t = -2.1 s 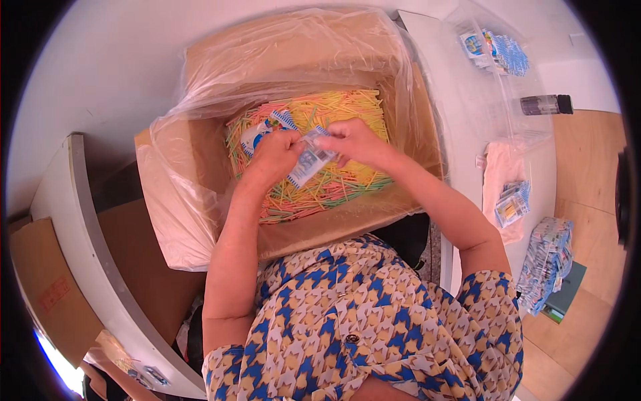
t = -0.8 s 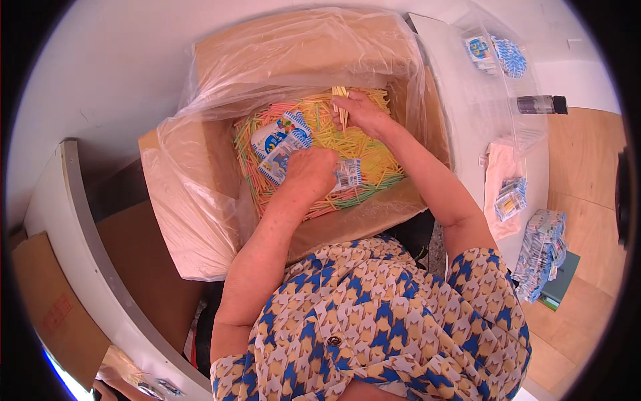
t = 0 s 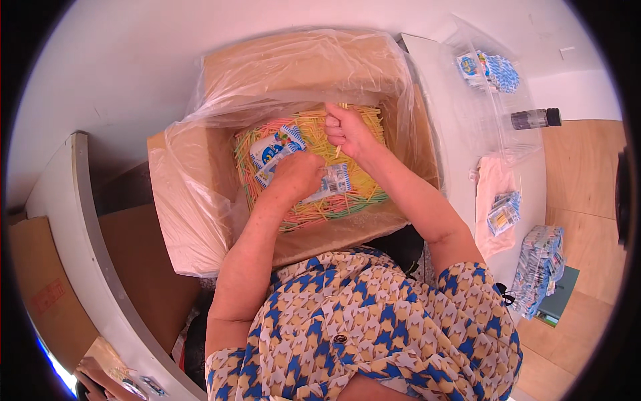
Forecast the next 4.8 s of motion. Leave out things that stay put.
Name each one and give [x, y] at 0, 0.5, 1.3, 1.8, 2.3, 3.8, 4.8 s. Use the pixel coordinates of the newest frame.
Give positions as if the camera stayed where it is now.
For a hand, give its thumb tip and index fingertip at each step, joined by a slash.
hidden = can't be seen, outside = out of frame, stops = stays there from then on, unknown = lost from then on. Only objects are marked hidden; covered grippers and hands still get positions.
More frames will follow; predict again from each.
blue and white plastic packet: [330, 181] [341, 177] [351, 144] [354, 143] [354, 140] [353, 149] [356, 176]
bunch of yellow candy straws: [342, 125] [355, 133] [392, 139] [386, 127] [386, 125] [372, 133] [348, 142]
left hand: [320, 173]/[316, 175] [343, 167]/[342, 172] [338, 152]/[340, 147] [338, 153]/[342, 143] [338, 147]/[339, 141] [339, 150]/[344, 148] [347, 171]/[349, 172]
right hand: [327, 104]/[333, 116] [354, 105]/[346, 126] [378, 116]/[381, 132] [369, 109]/[376, 126] [368, 111]/[377, 127] [388, 108]/[352, 110] [350, 136]/[349, 127]

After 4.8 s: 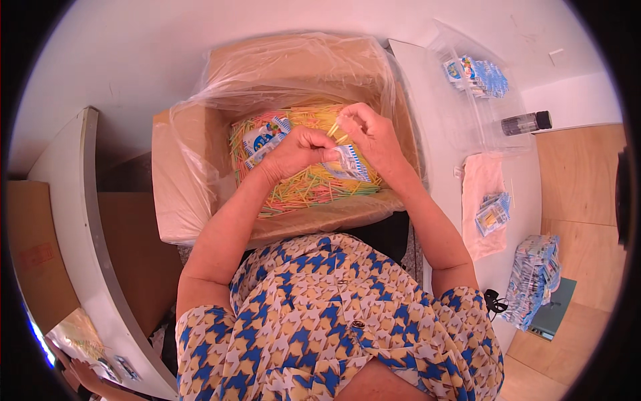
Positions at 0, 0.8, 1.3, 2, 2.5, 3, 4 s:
blue and white plastic packet: [346, 163] [341, 129] [348, 134] [308, 92] [301, 82] [322, 107] [339, 134]
bunch of yellow candy straws: [339, 130] [379, 127] [371, 117] hidden hidden hidden hidden
small bunch of candy straws: hidden hidden hidden hidden hidden [369, 104] [339, 131]
left hand: [337, 158]/[339, 159] [324, 135]/[327, 131] [329, 137]/[334, 132] [291, 97]/[299, 89] [291, 92]/[297, 85] [308, 109]/[315, 106] [326, 129]/[332, 126]
right hand: [341, 123]/[340, 118] [388, 107]/[382, 117] [368, 104]/[374, 119] [329, 134]/[333, 134] [320, 119]/[316, 114] [380, 104]/[370, 103] [356, 119]/[362, 117]

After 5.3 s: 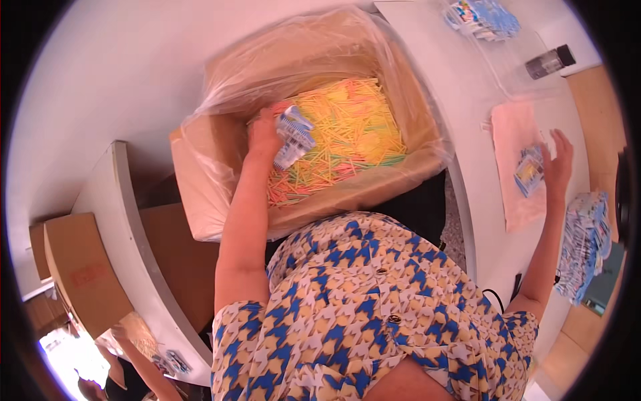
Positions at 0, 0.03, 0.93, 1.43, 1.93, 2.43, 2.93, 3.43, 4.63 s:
blue and white plastic packet: hidden hidden [298, 82] [306, 82] [293, 84] [282, 81] [330, 114] [343, 137] [358, 129]
bunch of yellow candy straws: hidden hidden hidden hidden [353, 129] [330, 101] [350, 95] [363, 87] [359, 93]
left hand: [274, 136]/[269, 109] [272, 135]/[269, 111] [291, 82]/[290, 82] [296, 83]/[295, 86] [287, 86]/[286, 84] [277, 80]/[282, 76] [317, 104]/[323, 98] [342, 136]/[348, 131] [352, 128]/[355, 126]
right hand: [549, 146]/[553, 131] [548, 140]/[552, 126] [351, 140]/[350, 122] [360, 130]/[356, 123] [344, 130]/[352, 139] [314, 89]/[314, 95] [336, 107]/[337, 107] [352, 64]/[351, 81] [346, 79]/[358, 83]

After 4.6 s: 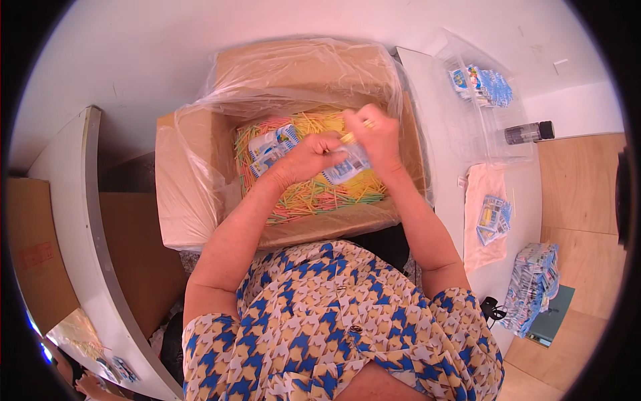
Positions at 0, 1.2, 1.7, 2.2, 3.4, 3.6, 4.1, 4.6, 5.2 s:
blue and white plastic packet: [347, 163] [347, 156] [345, 153] [371, 146] [486, 202] [487, 216] [481, 226] stops
bunch of yellow candy straws: [357, 131] [373, 139] [362, 131] hidden hidden hidden hidden hidden hidden
left hand: [342, 161]/[344, 160] [339, 158]/[346, 154] [338, 150]/[347, 147] [328, 151]/[332, 149] [256, 158]/[257, 126] [255, 159]/[255, 127] [261, 148]/[267, 121] [257, 143]/[256, 125] [302, 135]/[303, 132]
right hand: [349, 116]/[358, 122] [354, 117]/[366, 126] [345, 125]/[356, 127] [377, 150]/[381, 131] [484, 208]/[487, 196] [489, 217]/[495, 212] [488, 226]/[500, 219] [489, 199]/[500, 186] [322, 132]/[325, 124]

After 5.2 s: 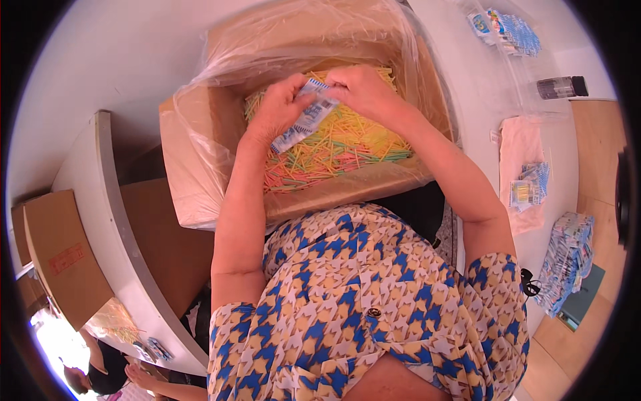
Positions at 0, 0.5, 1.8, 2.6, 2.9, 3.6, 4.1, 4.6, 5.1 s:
blue and white plastic packet: [314, 103] [302, 77] [361, 141] [374, 128] [361, 126] [369, 125] [361, 109] [359, 103] [363, 110]
bunch of yellow candy straws: hidden hidden [362, 102] [375, 98] [402, 97] [399, 91] [405, 85] [394, 121] [394, 103]
left hand: [311, 96]/[312, 93] [308, 75]/[310, 79] [358, 140]/[361, 138] [360, 131]/[365, 128] [355, 124]/[358, 127] [360, 126]/[364, 125] [360, 112]/[367, 117] [356, 107]/[365, 108] [353, 117]/[359, 112]
right hand: [331, 90]/[334, 82] [385, 135]/[385, 133] [364, 102]/[361, 107] [366, 85]/[376, 92] [395, 75]/[403, 86] [388, 76]/[400, 83] [393, 67]/[401, 78] [376, 108]/[385, 115] [377, 76]/[384, 85]

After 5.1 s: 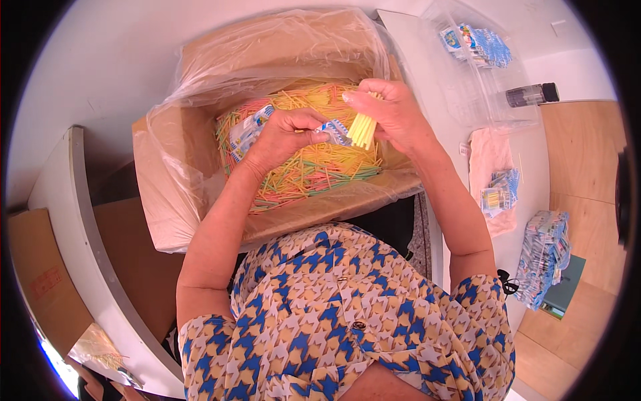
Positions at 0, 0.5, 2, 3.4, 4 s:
blue and white plastic packet: [335, 132] [332, 128] [495, 199] stops
blue and white plastic packet: hidden hidden [303, 129] [346, 166] [343, 163]
bunch of yellow candy straws: [366, 122] [342, 111] hidden hidden hidden
left hand: [325, 137]/[331, 131] [325, 134]/[330, 131] [294, 124]/[296, 122] [340, 163]/[343, 162] [333, 152]/[337, 148]
right hand: [349, 96]/[356, 105] [340, 110]/[349, 104] [320, 126]/[319, 111] [337, 130]/[335, 130] [326, 114]/[332, 117]

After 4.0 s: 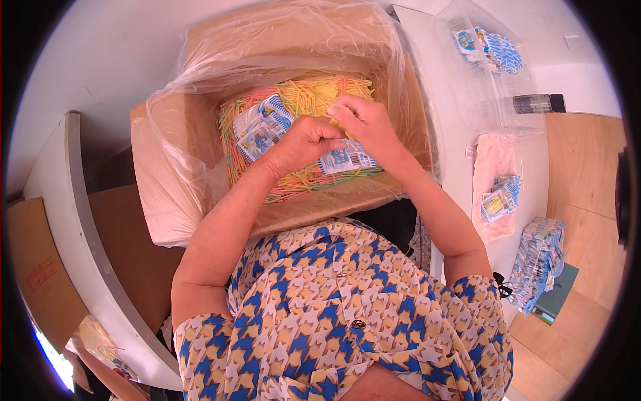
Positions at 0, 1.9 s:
blue and white plastic packet: [348, 157] [341, 133]
bunch of yellow candy straws: [340, 120] [383, 151]
left hand: [338, 145]/[342, 142] [334, 118]/[340, 122]
right hand: [333, 107]/[339, 110] [371, 129]/[383, 136]

